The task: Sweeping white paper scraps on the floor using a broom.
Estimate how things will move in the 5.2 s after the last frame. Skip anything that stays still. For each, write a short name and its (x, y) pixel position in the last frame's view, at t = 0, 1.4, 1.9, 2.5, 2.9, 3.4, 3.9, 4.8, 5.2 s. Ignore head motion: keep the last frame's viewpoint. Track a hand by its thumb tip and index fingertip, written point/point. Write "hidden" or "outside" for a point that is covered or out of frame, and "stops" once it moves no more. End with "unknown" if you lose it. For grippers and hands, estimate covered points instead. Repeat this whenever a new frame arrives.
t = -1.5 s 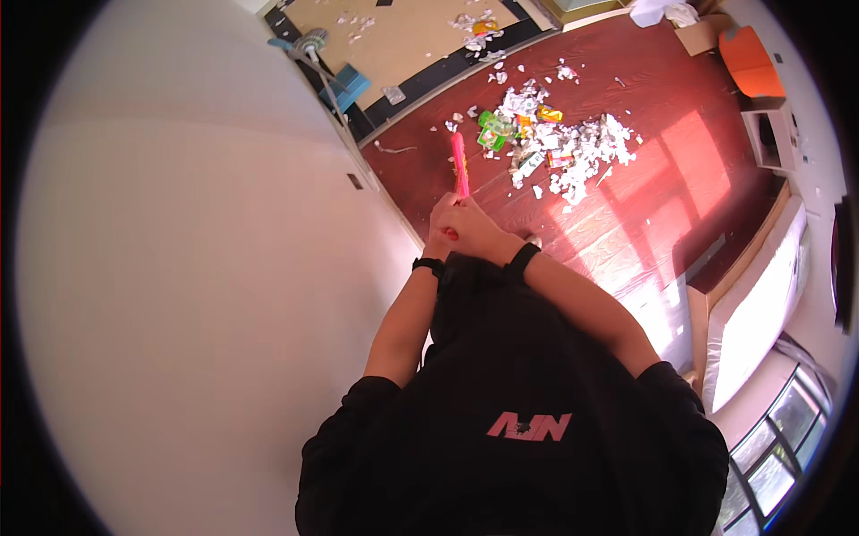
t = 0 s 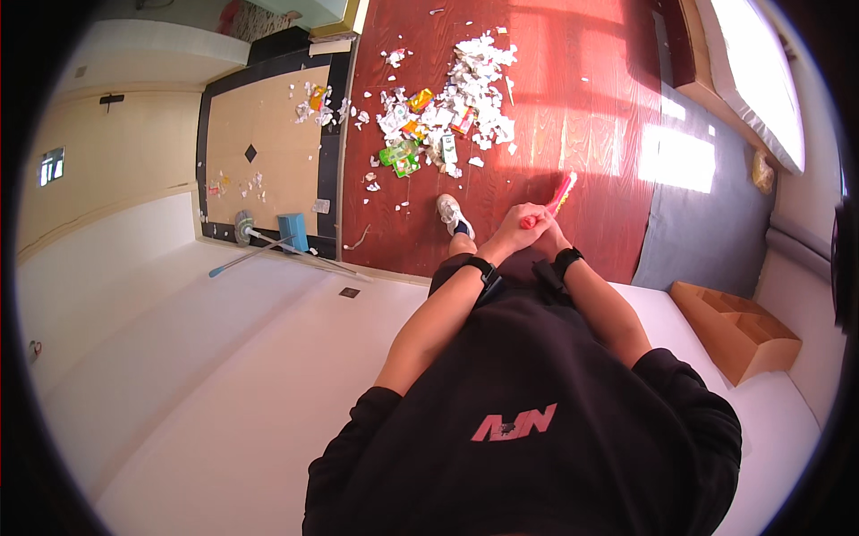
pink broom with red handle: (554, 205) (548, 110) (436, 94) (542, 67) (516, 65) (396, 42) outside (437, 1) outside
pile of white paper scraps: (456, 105) (456, 105) (430, 84) (422, 83) (422, 83) (368, 64) (371, 13) (393, 54) (386, 70)
orange snack wrapper: (420, 99) (420, 99) (413, 88) (408, 86) (408, 86) (396, 89) (399, 97) stops
pink and orange drink carton: (464, 121) (464, 121) hidden hidden hidden (397, 27) outside hidden hidden
left hand: (550, 222)/(543, 223) (510, 102)/(514, 115) (479, 101)/(470, 113) (556, 84)/(548, 92) (507, 65)/(506, 73) (444, 47)/(440, 53) outside outside outside
right hand: (533, 202)/(522, 205) (506, 120)/(500, 122) (440, 116)/(440, 124) (527, 89)/(524, 95) (494, 71)/(486, 74) (415, 50)/(411, 54) outside (479, 28)/(476, 31) outside

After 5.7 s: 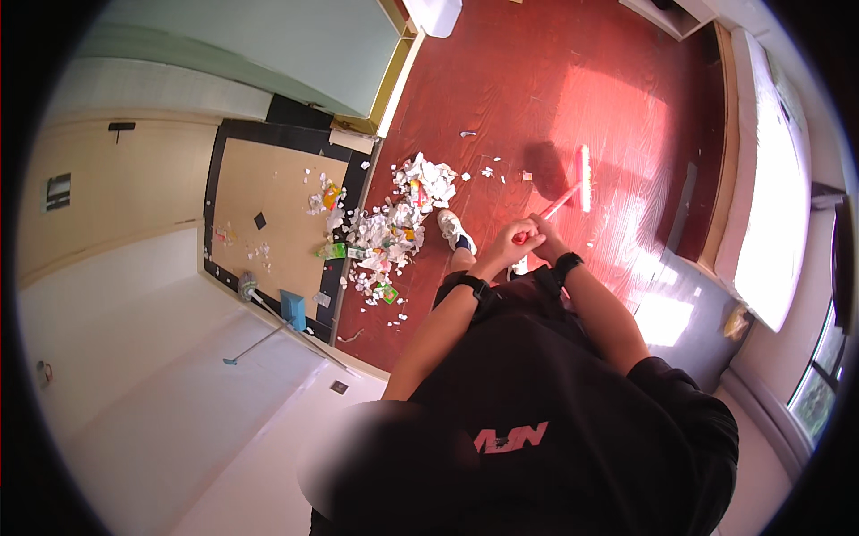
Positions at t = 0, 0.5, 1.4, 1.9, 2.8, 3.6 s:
pink broom with red handle: (560, 202) (390, 186) (439, 117) (372, 167) (458, 196) (405, 226)
pile of white paper scraps: (396, 225) (372, 223) (345, 203) (342, 214) (345, 266) (345, 266)
left hand: (540, 240)/(527, 243) (450, 217)/(443, 222) (456, 144)/(450, 153) (465, 146)/(457, 151) (475, 201)/(477, 204) (451, 215)/(449, 227)
right hand: (524, 214)/(520, 219) (429, 198)/(422, 206) (443, 160)/(443, 162) (412, 157)/(413, 164) (460, 211)/(468, 213) (429, 231)/(443, 228)

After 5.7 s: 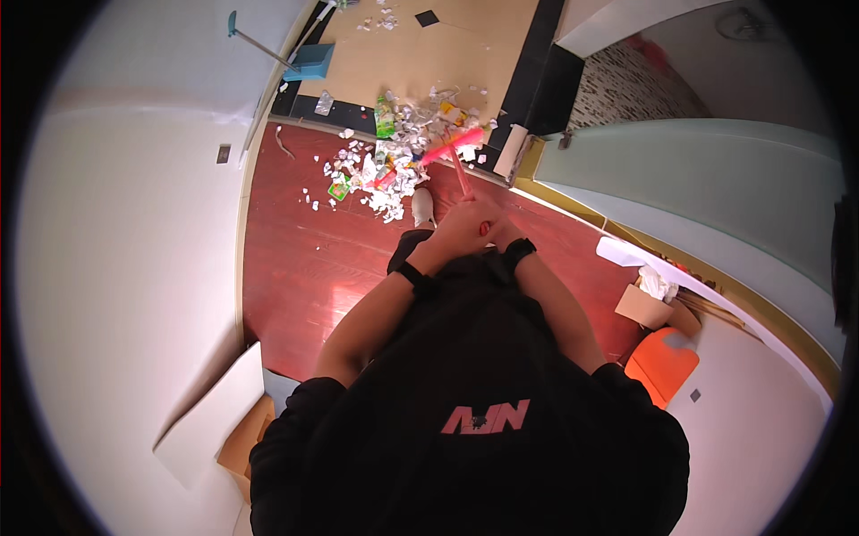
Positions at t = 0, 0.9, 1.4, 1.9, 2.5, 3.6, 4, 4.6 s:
pink broom with red handle: (460, 174) (546, 291) (526, 285) (441, 277) (472, 270) (487, 157) (496, 182) (442, 176)
pile of white paper scraps: (403, 150) (412, 138) (412, 138) (412, 138) (412, 138) (415, 125) (406, 134) (406, 134)
left hand: (500, 226)/(492, 225) (539, 303)/(531, 306) (506, 304)/(500, 308) (479, 333)/(473, 328) (454, 308)/(447, 309) (470, 208)/(451, 218) (466, 195)/(453, 211) (412, 238)/(414, 231)
right hand: (463, 222)/(460, 212) (507, 286)/(507, 285) (491, 275)/(485, 280) (445, 306)/(444, 304) (439, 281)/(437, 281) (439, 170)/(437, 179) (442, 177)/(443, 183) (420, 208)/(419, 216)

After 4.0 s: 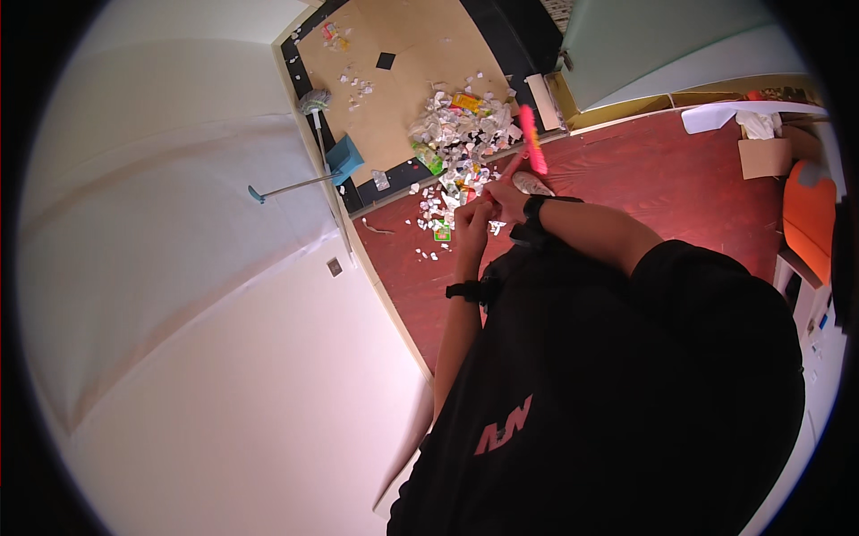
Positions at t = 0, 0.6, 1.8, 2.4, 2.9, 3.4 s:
pink broom with red handle: (514, 165) (469, 195) (481, 301) (443, 195) (431, 230) (439, 197)
pile of white paper scraps: (459, 147) (459, 147) (459, 147) (411, 197) (389, 171) (389, 171)
left hand: (486, 203)/(486, 222) (470, 265)/(469, 258) (506, 257)/(497, 259) (484, 197)/(478, 197) (468, 201)/(462, 207) (473, 160)/(465, 162)
right hand: (478, 189)/(481, 194) (472, 231)/(477, 236) (490, 315)/(491, 306) (489, 251)/(484, 243) (440, 252)/(449, 243) (439, 202)/(441, 196)

